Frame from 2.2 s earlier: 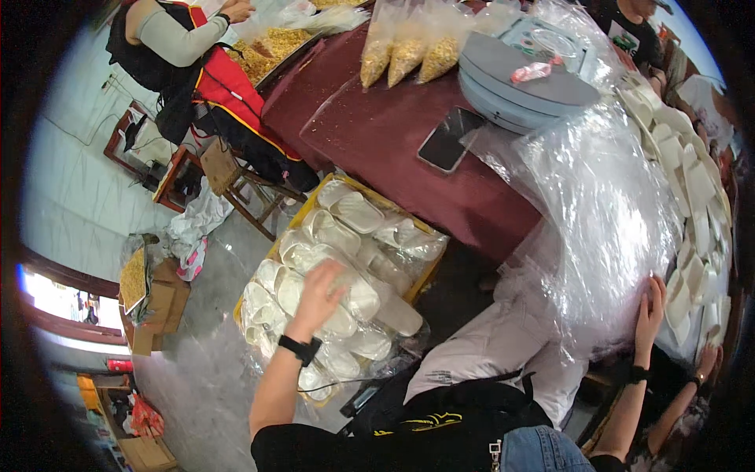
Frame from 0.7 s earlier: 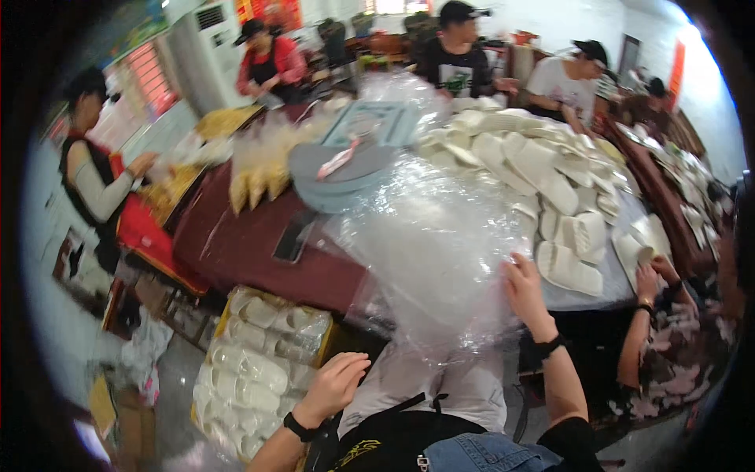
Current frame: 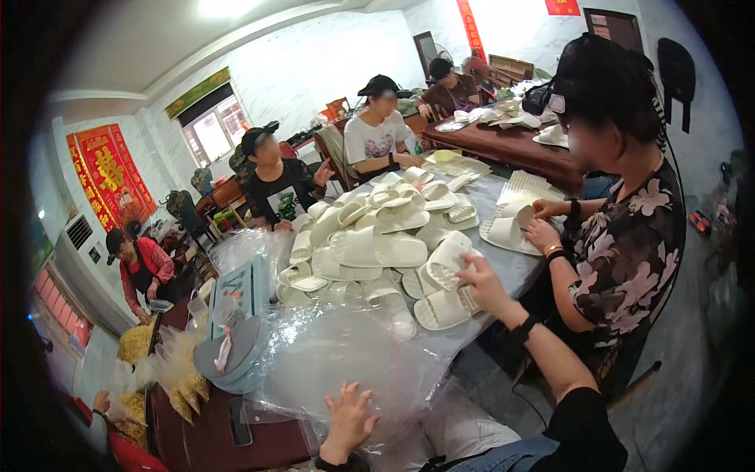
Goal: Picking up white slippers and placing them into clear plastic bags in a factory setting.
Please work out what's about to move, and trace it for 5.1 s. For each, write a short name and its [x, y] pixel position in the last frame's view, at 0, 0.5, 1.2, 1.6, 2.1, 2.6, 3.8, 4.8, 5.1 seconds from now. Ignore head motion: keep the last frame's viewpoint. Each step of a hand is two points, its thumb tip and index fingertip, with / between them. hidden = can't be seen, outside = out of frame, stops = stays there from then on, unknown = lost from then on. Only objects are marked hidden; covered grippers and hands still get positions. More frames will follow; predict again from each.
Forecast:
white slipper: [448, 260] [444, 261] [445, 258] [451, 258] [457, 257] [456, 259] [456, 259] [437, 279] [436, 279]
white slipper: [448, 308] [448, 308] [448, 308] [448, 308] [448, 308] [449, 315] [440, 318] [424, 320] [432, 321]
left hand: [377, 418]/[371, 392] [366, 423]/[362, 397] [390, 426]/[369, 402] [393, 423]/[371, 400] [394, 422]/[373, 399] [393, 423]/[372, 399] [376, 422]/[361, 401] [360, 425]/[364, 414] [362, 425]/[369, 407]
right hand: [468, 283]/[457, 278] [470, 274]/[464, 276] [460, 288]/[448, 279] [470, 282]/[460, 274] [478, 281]/[470, 275] [466, 325]/[463, 322] [465, 302]/[461, 299] [443, 307]/[440, 303] [447, 316]/[444, 312]

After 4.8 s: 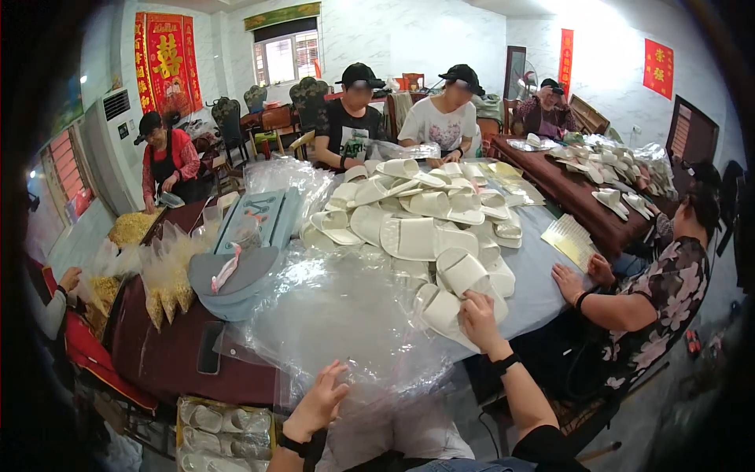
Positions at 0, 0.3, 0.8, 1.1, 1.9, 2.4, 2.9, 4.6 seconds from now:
white slipper: [470, 281] [467, 280] [490, 289] [429, 368] [395, 303] [381, 300] [386, 305] [386, 317]
white slipper: [446, 315] [451, 319] [481, 349] [417, 416] [361, 330] [344, 322] [351, 328] [340, 330]
clear plastic bag: [342, 324] [345, 328] [343, 330] [341, 327] [349, 326] [350, 324] [365, 334] [367, 323]
left hand: [339, 395]/[351, 386] [342, 395]/[358, 381] [348, 390]/[356, 358] [355, 389]/[369, 353] [391, 405]/[416, 379] [367, 403]/[378, 374] [348, 407]/[368, 382] [390, 366]/[380, 331]
right hand: [465, 310]/[464, 305] [462, 319]/[462, 315] [489, 360]/[482, 338] [446, 418]/[438, 408] [375, 339]/[377, 331] [360, 341]/[355, 316] [467, 373]/[459, 361] [426, 330]/[420, 321]

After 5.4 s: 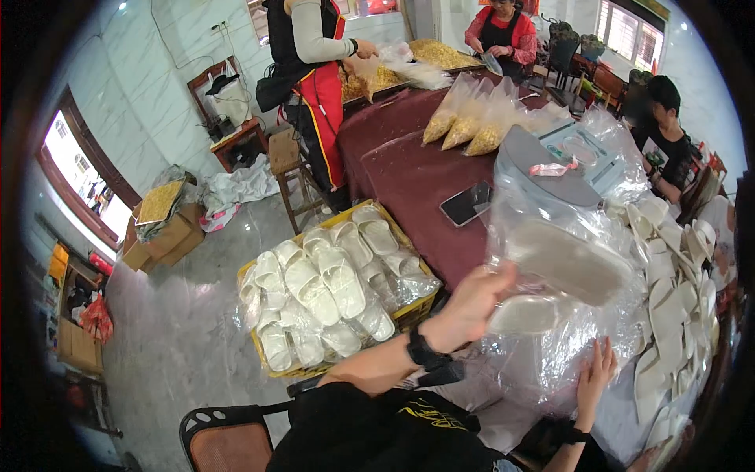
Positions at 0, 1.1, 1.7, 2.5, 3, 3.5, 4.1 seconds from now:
white slipper: [569, 262] [400, 247] [407, 250] [407, 250] [407, 250] [407, 250] [413, 251]
white slipper: [525, 314] [361, 263] [360, 265] [360, 265] [364, 266] [377, 280] [379, 280]
clear plastic bag: [554, 269] [381, 256] [381, 261] [381, 261] [384, 263] [393, 272] [395, 269]
left hand: [513, 267]/[526, 266] [414, 309]/[416, 277] [385, 316]/[396, 298] [377, 336]/[389, 325] [383, 276]/[376, 242] [374, 284]/[384, 265] [423, 303]/[433, 276]

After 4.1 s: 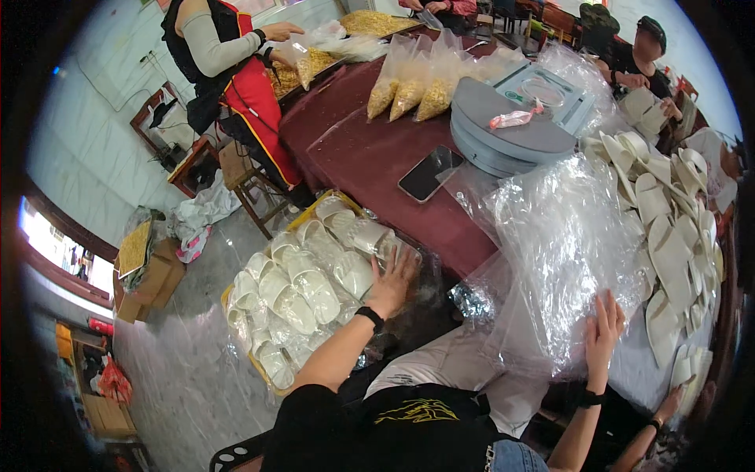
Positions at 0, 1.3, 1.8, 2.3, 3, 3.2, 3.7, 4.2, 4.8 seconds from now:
white slipper: [380, 241] [390, 253] [380, 264] [403, 208] [571, 271] [576, 275] [572, 279] [560, 279] [575, 278]
white slipper: [352, 271] [352, 271] [344, 278] [368, 221] [540, 279] [542, 290] [544, 256] [523, 265] [548, 247]
clear plastic bag: [370, 258] [377, 267] [366, 267] [367, 207] [549, 273] [552, 282] [549, 272] [537, 275] [558, 262]
left hand: [408, 286]/[412, 257] [405, 330]/[407, 305] [345, 256]/[349, 258] [287, 195]/[286, 196] [499, 352]/[543, 332] [491, 340]/[523, 316] [506, 266]/[536, 263] [470, 328]/[507, 316] [506, 295]/[519, 289]
right hand: [593, 319]/[599, 300] [598, 317]/[602, 297] [598, 322]/[605, 297] [584, 324]/[603, 293] [570, 355]/[583, 324] [584, 358]/[592, 342] [566, 369]/[571, 360] [563, 359]/[563, 337] [571, 337]/[576, 321]

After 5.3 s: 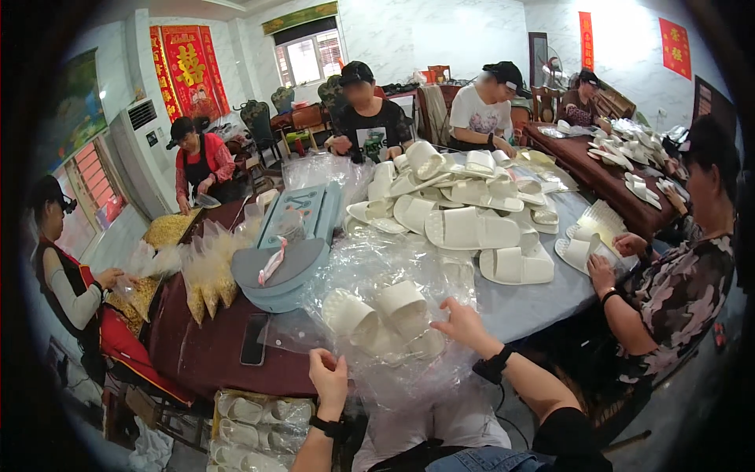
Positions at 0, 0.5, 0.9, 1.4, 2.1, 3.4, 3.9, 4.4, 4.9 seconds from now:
white slipper: [408, 315] [393, 309] [342, 301] [198, 362] outside stops
white slipper: [360, 323] [355, 322] [325, 324] [243, 395] outside stops
clear plastic bag: [385, 324] [377, 319] [337, 312] [215, 378] outside stops
left hand: [344, 360]/[338, 356] [403, 372]/[387, 325] [334, 350]/[321, 331] [185, 408]/[192, 394] outside outside outside/[359, 471] outside [324, 464]/[323, 460]
right hand: [432, 324]/[443, 315] [413, 326]/[417, 324] [396, 352]/[386, 324] [431, 348]/[418, 323] [434, 332]/[423, 310] [436, 334]/[425, 314] stops

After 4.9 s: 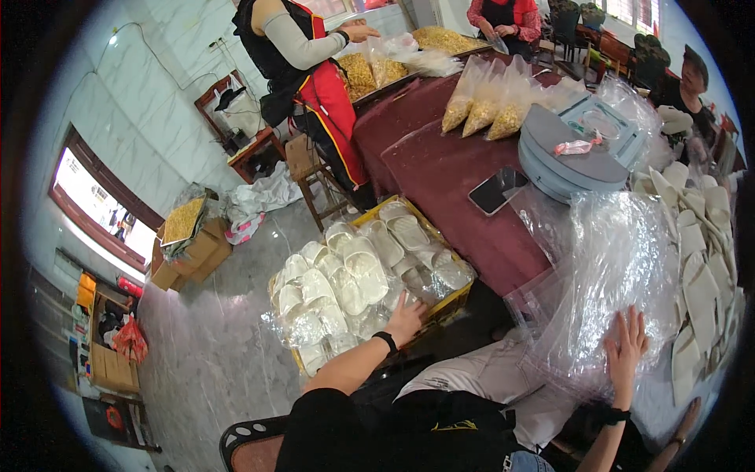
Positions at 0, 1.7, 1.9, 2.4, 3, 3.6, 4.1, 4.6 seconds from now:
white slipper: [697, 296] [697, 296] [697, 296] [697, 296] [697, 296] [702, 304] [655, 334] [643, 341]
white slipper: hidden hidden hidden hidden hidden hidden [700, 327] [684, 309]
left hand: [413, 326]/[415, 322] [394, 328]/[404, 301] [407, 329]/[403, 296] [442, 295]/[448, 271] [567, 332]/[589, 311] [566, 332]/[590, 314] [563, 325]/[588, 310] [561, 364]/[576, 332]

